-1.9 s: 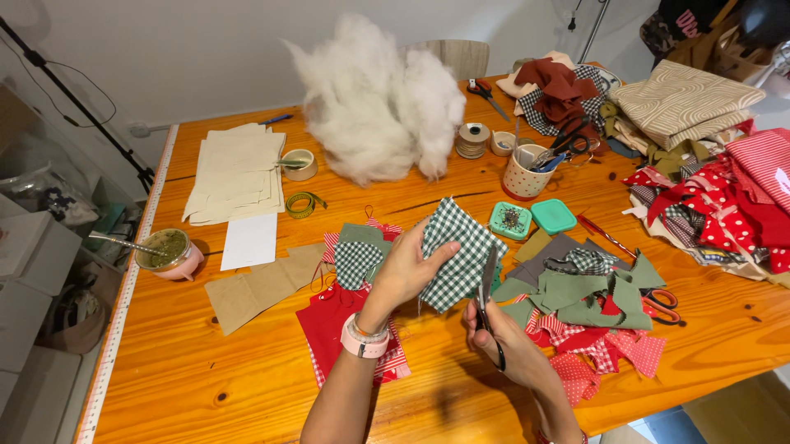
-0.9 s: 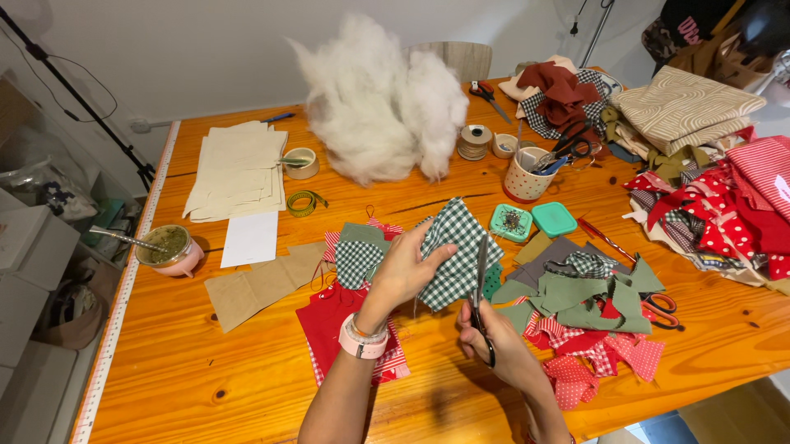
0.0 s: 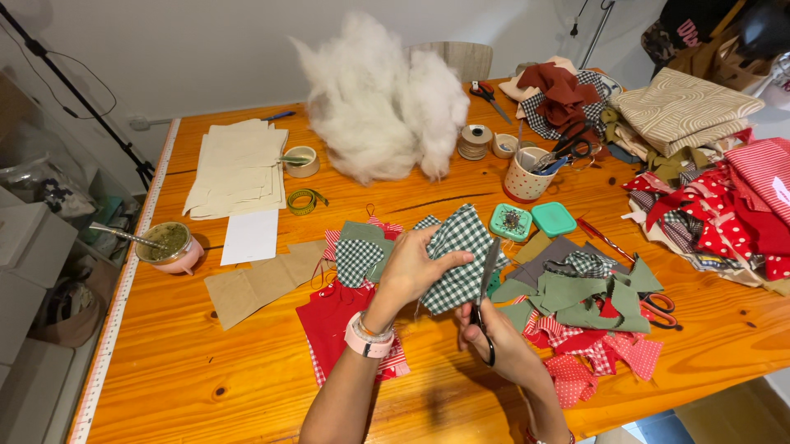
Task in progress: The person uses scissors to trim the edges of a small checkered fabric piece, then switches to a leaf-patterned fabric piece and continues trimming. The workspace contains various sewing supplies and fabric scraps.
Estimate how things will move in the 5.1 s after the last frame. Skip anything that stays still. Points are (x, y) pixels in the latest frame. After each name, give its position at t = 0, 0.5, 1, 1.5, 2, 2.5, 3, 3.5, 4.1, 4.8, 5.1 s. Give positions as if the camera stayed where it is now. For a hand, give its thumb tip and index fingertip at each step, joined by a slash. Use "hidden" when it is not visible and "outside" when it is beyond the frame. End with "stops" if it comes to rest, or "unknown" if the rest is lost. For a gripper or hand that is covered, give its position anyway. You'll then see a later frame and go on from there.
green and white checkered fabric piece: (458, 258) (455, 258) (459, 270) (454, 277) (455, 280) (458, 275) (460, 274) (460, 274) (459, 275) (454, 279) (460, 252)
large black-handled scissors: (480, 306) (482, 299) (484, 295) (483, 300) (486, 300) (486, 292) (485, 290) (484, 289) (488, 283) (500, 284) (513, 272)
left hand: (472, 255)/(456, 256) (471, 251)/(461, 243) (481, 245)/(460, 255) (478, 248)/(462, 248) (478, 248)/(469, 249) (476, 241)/(470, 240) (476, 238)/(470, 244) (475, 239)/(468, 246) (478, 242)/(471, 249) (480, 249)/(463, 265) (456, 232)/(458, 232)
right hand: (465, 326)/(463, 323) (462, 318)/(465, 321) (477, 306)/(461, 299) (479, 324)/(471, 318) (476, 324)/(470, 315) (484, 321)/(471, 308) (471, 313)/(465, 295) (471, 317)/(475, 315) (477, 312)/(473, 300) (484, 315)/(496, 309) (491, 303)/(501, 295)

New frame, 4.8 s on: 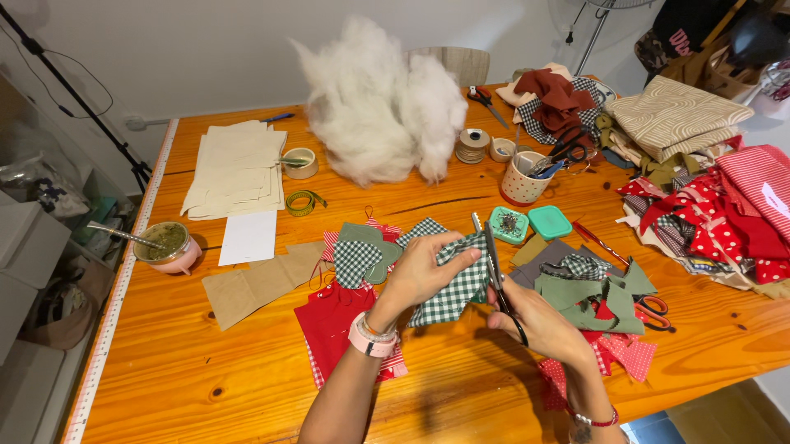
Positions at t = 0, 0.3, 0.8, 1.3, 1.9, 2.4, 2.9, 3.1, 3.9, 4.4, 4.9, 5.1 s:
green and white checkered fabric piece: (454, 279) (460, 253) (469, 252) (468, 251) (464, 250) (466, 254) stops
large black-handled scissors: (499, 285) (511, 273) (496, 280) (483, 301) (489, 295) (497, 305) (496, 302) (501, 306) (506, 303) (507, 298) stops
left hand: (480, 249)/(463, 265) (456, 233)/(458, 233) (472, 232)/(465, 238) (489, 251)/(458, 237) (482, 249)/(465, 239) (481, 249)/(469, 250) (478, 250)/(454, 236) (483, 255)/(460, 238) (480, 259)/(456, 233) (477, 257)/(453, 231) (469, 257)/(447, 228) (469, 256)/(447, 229)
right hand: (483, 315)/(495, 309) (490, 303)/(500, 297) (475, 293)/(479, 297) (467, 311)/(463, 309) (473, 307)/(472, 313) (489, 325)/(483, 320) (480, 330)/(492, 330) (487, 331)/(491, 321) (491, 333)/(497, 314) (492, 330)/(505, 313) (494, 329)/(509, 319) (497, 332)/(509, 319)

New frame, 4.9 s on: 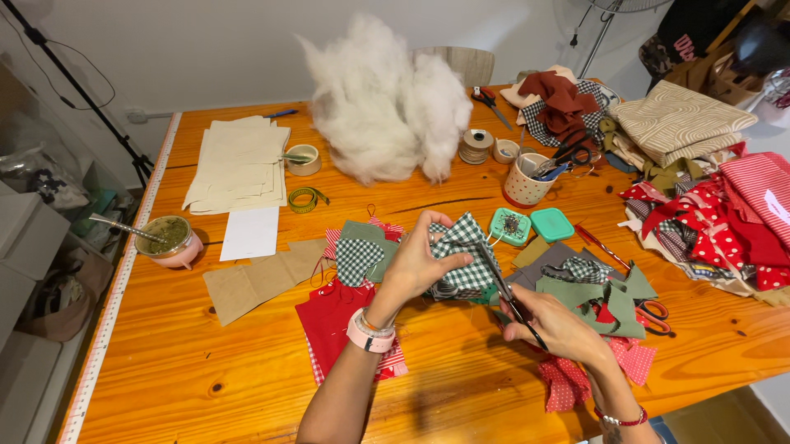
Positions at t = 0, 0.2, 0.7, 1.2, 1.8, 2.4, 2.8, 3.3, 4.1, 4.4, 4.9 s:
green and white checkered fabric piece: (462, 255) (464, 257) (463, 255) (465, 258) (454, 254) (486, 276) (470, 264) stops
large black-handled scissors: (506, 295) (506, 294) (509, 295) (507, 293) (538, 319) (530, 200) (528, 200) (524, 344) (508, 304) stops
left hand: (472, 257)/(450, 228) (472, 257)/(450, 229) (471, 259)/(449, 225) (471, 265)/(453, 227) (461, 255)/(441, 223) (494, 290)/(484, 274) (485, 277)/(466, 273) (475, 267)/(453, 277) (479, 280)/(465, 275) (473, 279)/(464, 270) (469, 272)/(453, 269)
right hand: (495, 329)/(510, 320) (498, 333)/(510, 321) (514, 343)/(512, 318) (503, 336)/(507, 312) (526, 348)/(521, 323) (491, 240)/(513, 216) (490, 233)/(512, 212) (532, 369)/(515, 369) (496, 333)/(496, 300) (494, 339)/(509, 320) (502, 338)/(507, 317)

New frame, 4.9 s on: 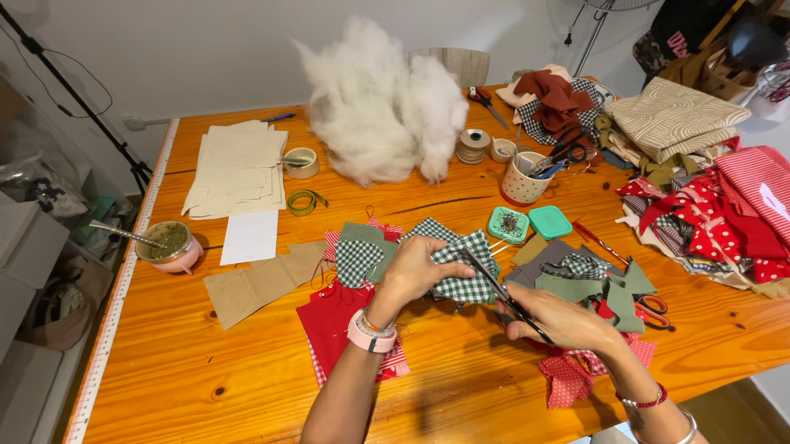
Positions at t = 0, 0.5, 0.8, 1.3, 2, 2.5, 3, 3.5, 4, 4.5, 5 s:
green and white checkered fabric piece: (467, 269) (465, 269) (464, 271) (450, 259) (467, 252) (466, 255) (467, 252) (476, 250) (474, 248) (473, 252) (466, 249)
large black-handled scissors: (505, 296) (500, 291) (501, 293) (531, 311) (541, 239) (515, 252) (491, 337) (488, 278) (486, 273) (487, 277) (485, 271)
left hand: (466, 271)/(450, 268) (468, 273)/(454, 271) (468, 273)/(456, 271) (462, 254)/(414, 259) (467, 246)/(465, 245) (479, 242)/(484, 229) (475, 243)/(454, 253) (482, 244)/(460, 255) (479, 240)/(461, 255) (481, 239)/(458, 256) (476, 234)/(461, 248)
right hand: (501, 335)/(505, 315) (499, 334)/(488, 298) (499, 337)/(486, 289) (532, 345)/(535, 336) (501, 266)/(517, 253) (483, 279)/(495, 267) (491, 356)/(475, 353) (476, 300)/(482, 237) (470, 304)/(472, 252) (481, 307)/(471, 260) (467, 294)/(468, 289)

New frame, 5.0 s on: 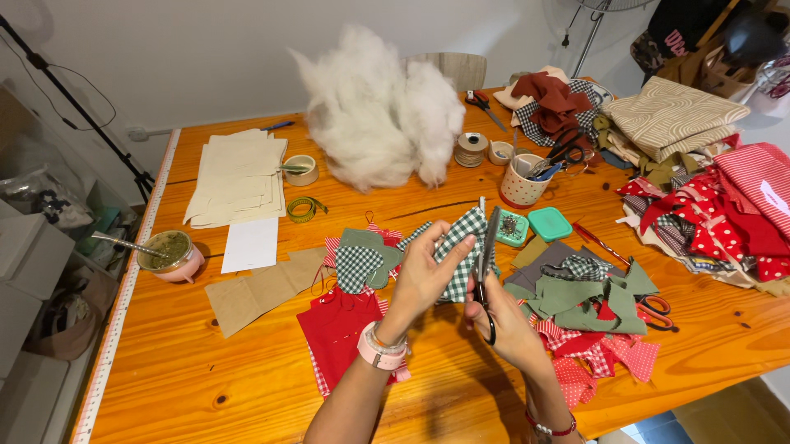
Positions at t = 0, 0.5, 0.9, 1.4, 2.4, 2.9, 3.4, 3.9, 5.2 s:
green and white checkered fabric piece: (463, 253) (460, 255) (455, 257) (455, 269) (468, 240) (469, 249) (462, 249) (464, 254) (463, 265)
large black-handled scissors: (483, 274) (486, 284) (486, 281) (490, 290) (489, 292) (493, 301) (488, 301) (489, 304) (499, 311)
left hand: (472, 238)/(458, 252) (466, 236)/(450, 235) (462, 236)/(443, 231) (469, 247)/(443, 226) (457, 228)/(456, 217) (487, 252)/(449, 273) (478, 249)/(441, 263) (480, 261)/(438, 269) (478, 273)/(423, 265)
right hand: (465, 298)/(467, 293) (467, 307)/(475, 262) (471, 304)/(469, 283) (477, 314)/(476, 305) (466, 313)/(473, 307) (479, 311)/(473, 306) (463, 322)/(471, 320) (477, 324)/(476, 315) (488, 341)/(494, 324)

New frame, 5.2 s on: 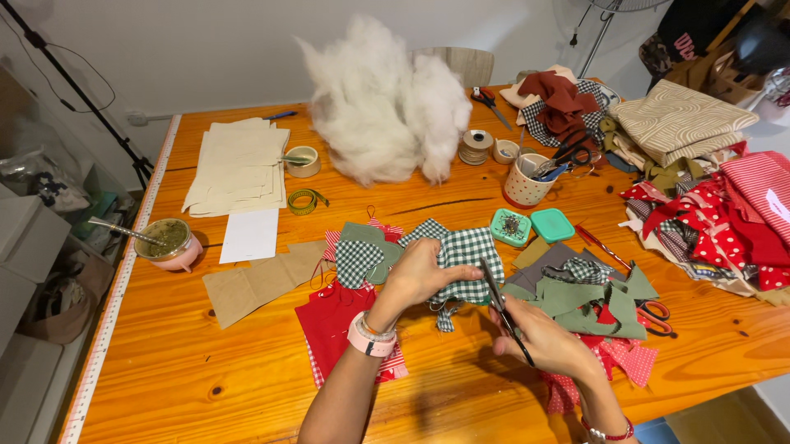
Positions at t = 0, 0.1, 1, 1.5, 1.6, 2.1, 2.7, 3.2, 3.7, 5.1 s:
green and white checkered fabric piece: (468, 265) (469, 268) (472, 273) (473, 278) (473, 277) (472, 282) (472, 282) (469, 278) (468, 282) (505, 329)
large black-handled scissors: (502, 312) (503, 312) (507, 308) (506, 307) (505, 305) (502, 305) (501, 303) (498, 298) (496, 296) (528, 334)
left hand: (483, 274)/(428, 264) (486, 277)/(432, 266) (478, 268)/(440, 273) (480, 274)/(441, 279) (481, 274)/(439, 278) (480, 282)/(451, 287) (473, 271)/(451, 280) (471, 267)/(447, 278) (469, 261)/(466, 267) (523, 303)/(517, 307)
right hand: (490, 343)/(496, 325) (492, 341)/(491, 320) (492, 338)/(504, 324) (502, 343)/(494, 318) (501, 340)/(499, 322) (496, 341)/(493, 316) (494, 341)/(470, 280) (496, 335)/(469, 281) (491, 336)/(469, 268) (507, 363)/(519, 368)

